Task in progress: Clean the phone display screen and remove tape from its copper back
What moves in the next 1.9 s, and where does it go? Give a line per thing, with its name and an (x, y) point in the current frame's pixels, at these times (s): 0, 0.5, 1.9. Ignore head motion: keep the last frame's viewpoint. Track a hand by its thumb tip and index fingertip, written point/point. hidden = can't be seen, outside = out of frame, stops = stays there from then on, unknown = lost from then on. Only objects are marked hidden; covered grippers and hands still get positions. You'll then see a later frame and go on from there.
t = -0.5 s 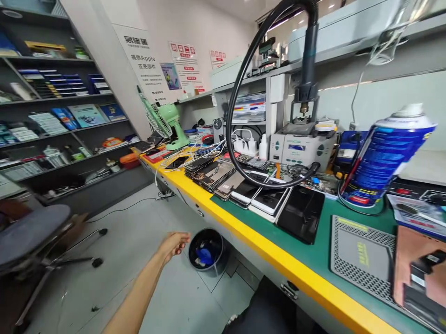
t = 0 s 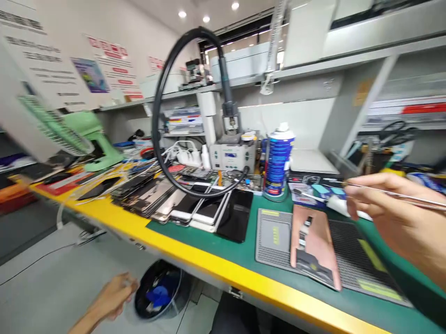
phone display with copper back: (314, 245) (314, 245) (330, 198)
metal tweezers: (397, 196) (435, 199) (434, 186)
left hand: (145, 275)/(139, 286) (262, 278)/(253, 266) (366, 203)/(338, 191)
right hand: (353, 189)/(355, 188) (356, 177)/(349, 173) (398, 154)/(372, 170)

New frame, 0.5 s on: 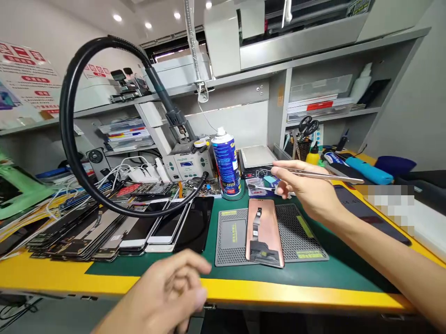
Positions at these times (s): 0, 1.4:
phone display with copper back: (264, 232) (268, 188)
metal tweezers: (317, 175) (322, 164)
left hand: (207, 288)/(207, 277) (281, 189)/(270, 181)
right hand: (273, 168)/(271, 165) (299, 144)/(288, 159)

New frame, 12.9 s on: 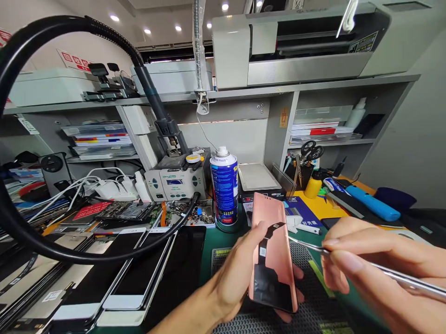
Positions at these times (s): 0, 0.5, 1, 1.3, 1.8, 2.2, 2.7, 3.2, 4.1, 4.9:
phone display with copper back: (272, 252) (268, 276) (272, 279) (269, 284) (271, 311) (270, 313) (271, 320) (272, 317) (271, 319) (270, 311)
metal tweezers: (376, 268) (444, 254) (413, 309) (401, 328) outside outside outside outside outside (381, 319)
left hand: (259, 221)/(300, 270) (276, 257)/(273, 269) (281, 275)/(263, 291) (271, 274)/(252, 293) (263, 271)/(260, 257) (253, 257)/(241, 270) (256, 269)/(252, 274) (246, 256)/(240, 271) (259, 275)/(245, 282) (247, 277)/(249, 272)
right hand: (333, 247)/(335, 266) (333, 216)/(327, 222) (308, 257)/(302, 260) (310, 275)/(307, 275) (313, 296)/(306, 302) (314, 297)/(301, 304) (325, 311)/(303, 323) (320, 304)/(316, 316) (317, 313)/(312, 325) (300, 287)/(296, 277)

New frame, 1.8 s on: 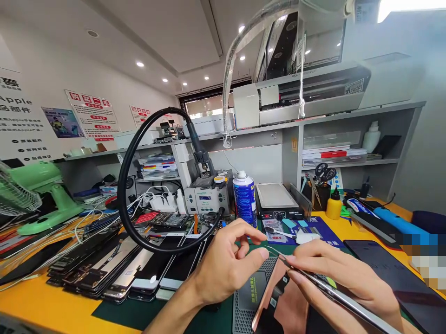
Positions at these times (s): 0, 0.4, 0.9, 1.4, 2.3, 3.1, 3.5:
metal tweezers: (334, 293) (334, 296) (330, 296) (332, 293) (331, 297) (340, 281) (343, 279)
left hand: (267, 252)/(267, 247) (260, 241)/(254, 252) (263, 252)/(262, 258) (257, 244)/(254, 255) (265, 254)/(257, 262) (257, 256)/(260, 256) (268, 263)/(263, 269)
right hand: (303, 272)/(290, 265) (304, 274)/(287, 266) (303, 273)/(285, 271) (303, 274)/(292, 267) (300, 277)/(287, 268) (293, 266)/(288, 256) (292, 270)/(287, 254)

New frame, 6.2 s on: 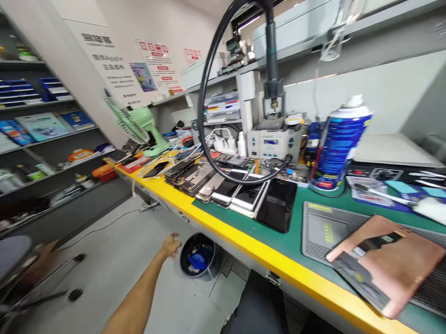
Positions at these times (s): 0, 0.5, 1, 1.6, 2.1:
phone display with copper back: (385, 260) (385, 260) (390, 262) (382, 241) outside

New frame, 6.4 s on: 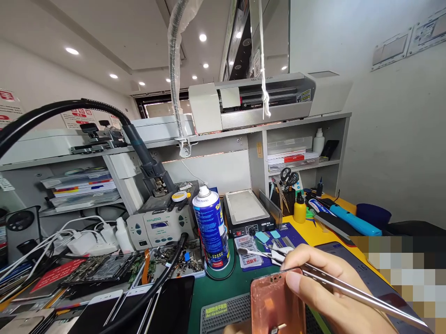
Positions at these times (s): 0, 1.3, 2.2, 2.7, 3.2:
phone display with copper back: (277, 314) (294, 308) (233, 297) (190, 270) (222, 291)
metal tweezers: (334, 286) hidden (270, 209) hidden hidden
right hand: (284, 267)/(286, 285) (308, 237)/(269, 230) (289, 217)/(277, 207) (280, 266)/(277, 252) unknown

